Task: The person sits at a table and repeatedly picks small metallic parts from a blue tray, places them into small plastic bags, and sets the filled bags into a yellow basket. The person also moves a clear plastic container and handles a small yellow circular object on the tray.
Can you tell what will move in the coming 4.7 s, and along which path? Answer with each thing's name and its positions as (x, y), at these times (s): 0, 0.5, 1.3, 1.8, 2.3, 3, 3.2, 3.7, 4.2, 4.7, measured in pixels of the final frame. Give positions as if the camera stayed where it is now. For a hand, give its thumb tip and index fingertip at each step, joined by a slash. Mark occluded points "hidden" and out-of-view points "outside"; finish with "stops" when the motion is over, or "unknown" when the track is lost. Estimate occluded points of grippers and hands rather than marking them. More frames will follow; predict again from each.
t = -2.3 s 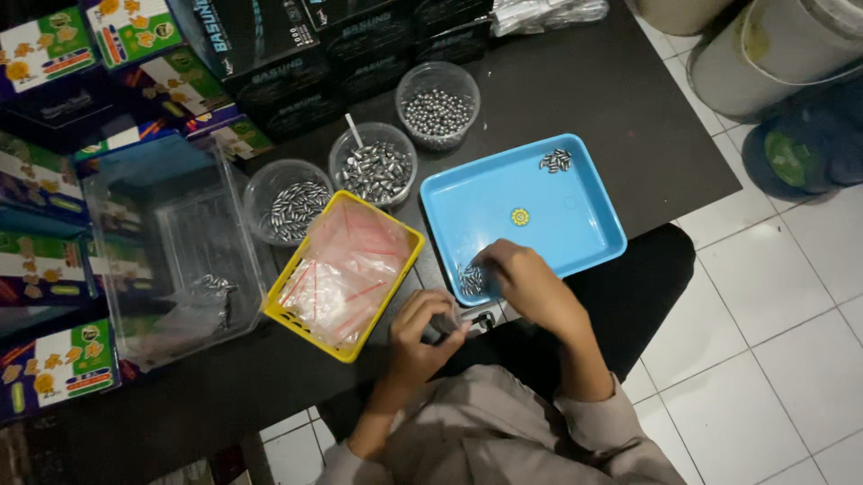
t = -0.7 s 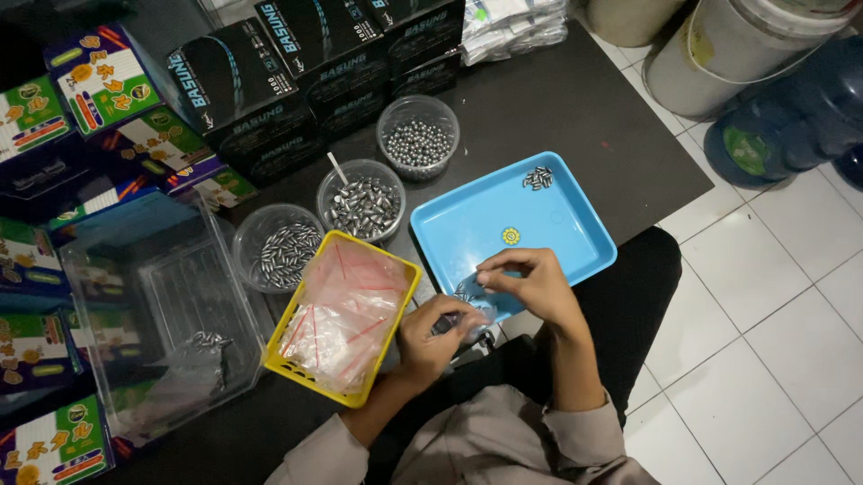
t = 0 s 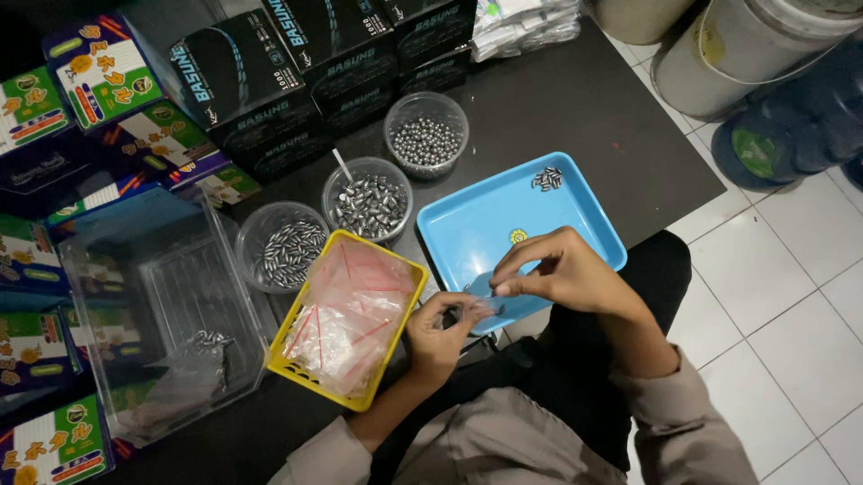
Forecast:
small clear zip bag: (461, 313) (463, 311) (459, 313) (459, 310) (461, 307) (462, 293) (462, 292) (463, 292) (464, 292) (476, 291)
left hand: (486, 307)/(473, 302) (482, 306)/(477, 297) (480, 303)/(477, 292) (480, 299)/(481, 290) (488, 303)/(480, 291) (483, 284)/(477, 273) (483, 282)/(478, 273) (480, 283)/(478, 273) (479, 284)/(477, 274) (485, 293)/(490, 261)
right hand: (496, 294)/(491, 284) (489, 294)/(485, 302) (492, 300)/(488, 307) (490, 283)/(488, 279) (497, 300)/(504, 278) (504, 282)/(506, 275) (504, 285)/(497, 271) (495, 297)/(501, 274) (501, 291)/(502, 285) (516, 290)/(517, 288)

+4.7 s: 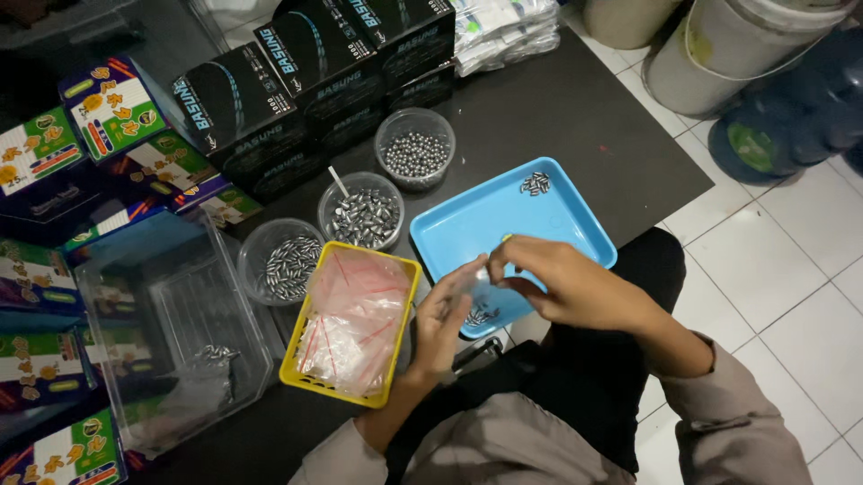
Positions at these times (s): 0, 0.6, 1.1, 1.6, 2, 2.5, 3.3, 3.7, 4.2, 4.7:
small clear zip bag: (465, 290) (468, 303) (454, 303) (458, 301) (456, 293) (452, 290) (453, 291) stops
left hand: (473, 291)/(477, 261) (466, 311)/(478, 282) (486, 316)/(468, 293) (491, 318)/(470, 288) (469, 294)/(462, 281) (466, 290)/(454, 276) (470, 288)/(454, 274) (480, 296)/(457, 275) stops
right hand: (500, 285)/(499, 283) (480, 315)/(471, 315) (462, 323)/(470, 323) (489, 308)/(487, 317) (504, 281)/(482, 253) (466, 319)/(457, 270) (478, 293)/(474, 284) (479, 284)/(469, 285) (471, 283)/(462, 293) (455, 279)/(450, 291)

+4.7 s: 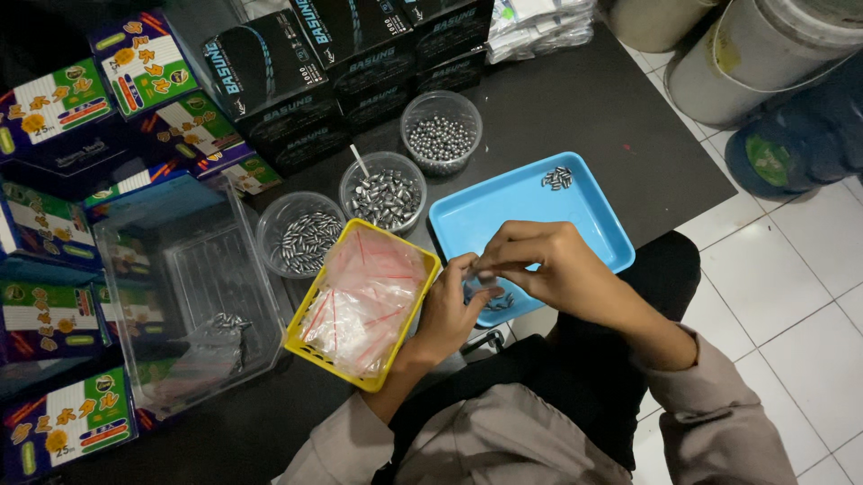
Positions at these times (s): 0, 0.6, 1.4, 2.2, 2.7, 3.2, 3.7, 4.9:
right hand: (484, 265)/(479, 277) (485, 266)/(478, 272) (496, 276)/(481, 284) (528, 303)/(496, 287) (491, 333)/(477, 302) (488, 330)/(494, 324) (510, 272)/(507, 264) (486, 280)/(475, 288)

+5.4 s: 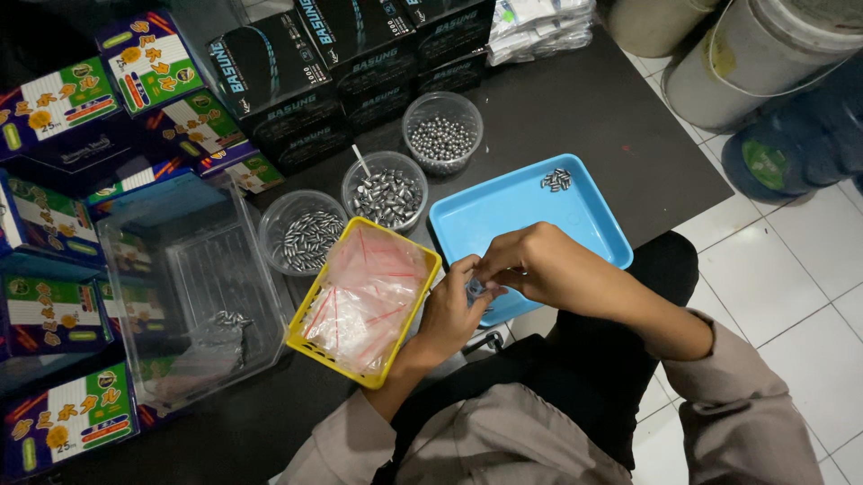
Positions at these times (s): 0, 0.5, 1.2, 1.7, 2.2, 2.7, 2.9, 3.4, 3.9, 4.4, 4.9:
right hand: (494, 278)/(482, 286) (491, 275)/(479, 280) (478, 287)/(476, 280) (515, 291)/(501, 284) (498, 316)/(475, 302) (499, 331)/(474, 308) (492, 331)/(472, 317) (485, 334)/(484, 326) (531, 268)/(521, 269) (508, 274)/(494, 285) (499, 278)/(490, 284)

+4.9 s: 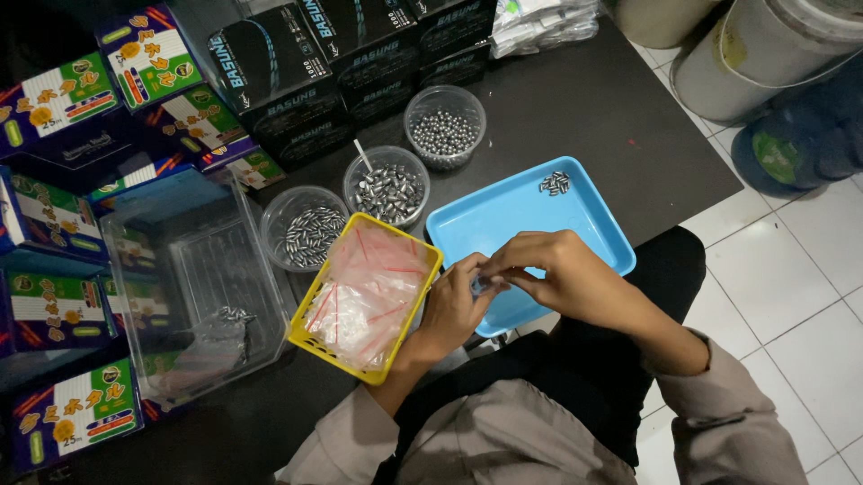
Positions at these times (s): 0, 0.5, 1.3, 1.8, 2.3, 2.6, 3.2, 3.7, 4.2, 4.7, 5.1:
small clear zip bag: (481, 282) (480, 283) (479, 282) (458, 286) (455, 287) (455, 288) (453, 319) stops
bunch of small metal sinkers: (490, 305) (490, 305) (490, 305) (490, 305) (490, 305) (490, 305) (496, 301) (466, 316) (455, 320) stops
left hand: (498, 280)/(488, 260) (490, 277)/(482, 264) (494, 280)/(489, 254) (477, 282)/(462, 265) (470, 283)/(459, 267) (471, 288)/(458, 271) (475, 313)/(452, 294) (479, 314)/(452, 284) (473, 310)/(452, 290) (473, 308)/(445, 289) (474, 308)/(446, 285)
right hand: (500, 275)/(490, 282) (492, 281)/(487, 283) (496, 270)/(490, 266) (490, 319)/(483, 298) (482, 321)/(479, 302) (493, 314)/(480, 287) (496, 319)/(492, 308) (471, 315)/(465, 315) (491, 319)/(480, 295) (482, 306)/(480, 303) (487, 303)/(483, 300)

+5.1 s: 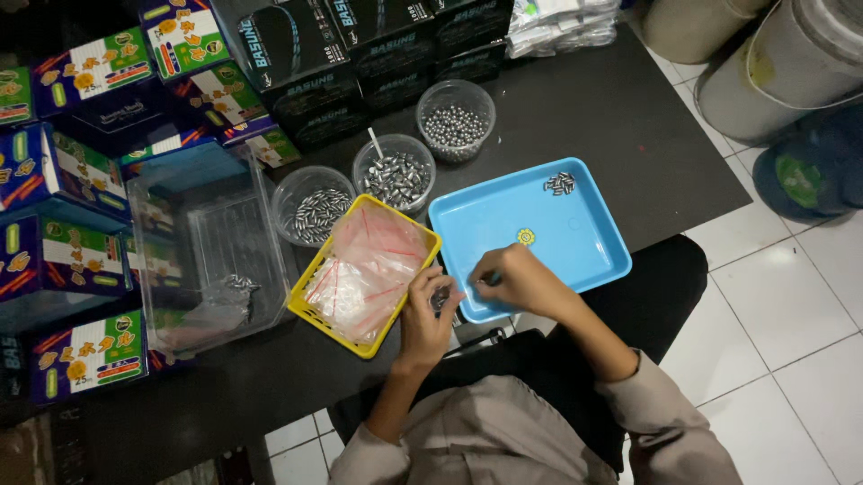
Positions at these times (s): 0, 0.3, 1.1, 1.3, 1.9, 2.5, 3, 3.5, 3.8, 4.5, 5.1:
small clear zip bag: (442, 296) (447, 296) (444, 300) (443, 299) (446, 297) (443, 313) (446, 300) (507, 255) (510, 241) (503, 232) (507, 241)
bunch of small metal sinkers: (440, 299) (442, 298) (440, 302) (442, 301) (445, 300) hidden hidden (509, 275) (518, 250) hidden hidden
left hand: (463, 293)/(438, 268) (466, 294)/(441, 269) (461, 297)/(440, 268) (460, 296)/(442, 263) (463, 299)/(442, 268) (458, 301)/(454, 293) (464, 281)/(457, 279) (526, 225)/(521, 207) (496, 208)/(507, 201) (502, 219)/(510, 215) (517, 235)/(527, 230)
right hand: (476, 288)/(472, 286) (474, 286)/(466, 289) (453, 290)/(446, 295) (448, 294)/(442, 296) (463, 304)/(461, 300) (471, 301)/(476, 295) (466, 325)/(461, 280) (482, 278)/(479, 267) (493, 268)/(486, 249) (523, 227)/(525, 216) (532, 233)/(532, 233)

